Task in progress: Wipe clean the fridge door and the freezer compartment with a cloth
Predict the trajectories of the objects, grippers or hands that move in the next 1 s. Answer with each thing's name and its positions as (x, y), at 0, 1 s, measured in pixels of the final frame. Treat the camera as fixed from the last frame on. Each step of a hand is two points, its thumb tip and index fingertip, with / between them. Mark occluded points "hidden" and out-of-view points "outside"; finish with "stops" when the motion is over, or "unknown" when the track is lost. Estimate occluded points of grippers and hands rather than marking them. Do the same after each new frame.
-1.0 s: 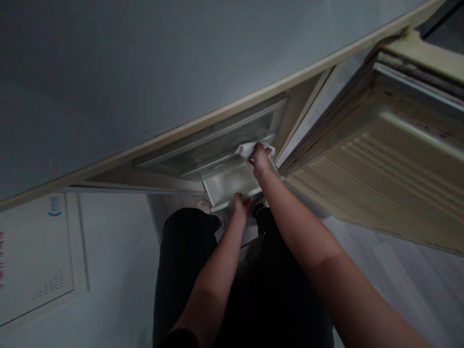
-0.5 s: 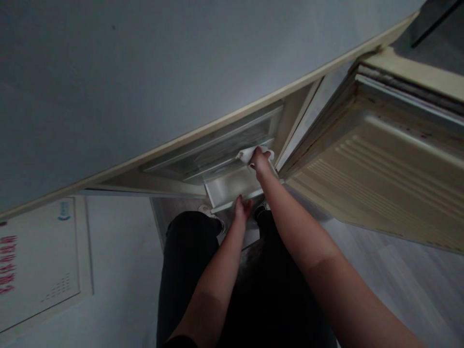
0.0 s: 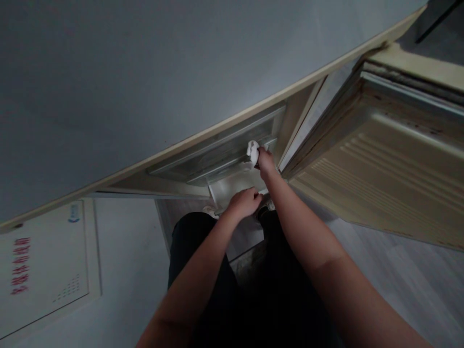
white cloth: (245, 166) (230, 187)
left hand: (261, 196)/(254, 194) (239, 189)/(237, 187)

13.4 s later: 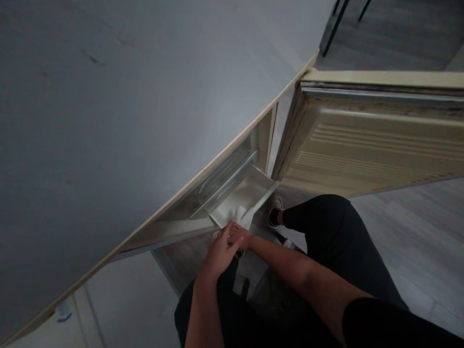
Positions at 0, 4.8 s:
white cloth: (238, 218) (242, 192)
left hand: (237, 238)/(231, 222) (251, 227)/(246, 232)
right hand: (227, 249)/(222, 245) (237, 184)/(235, 186)

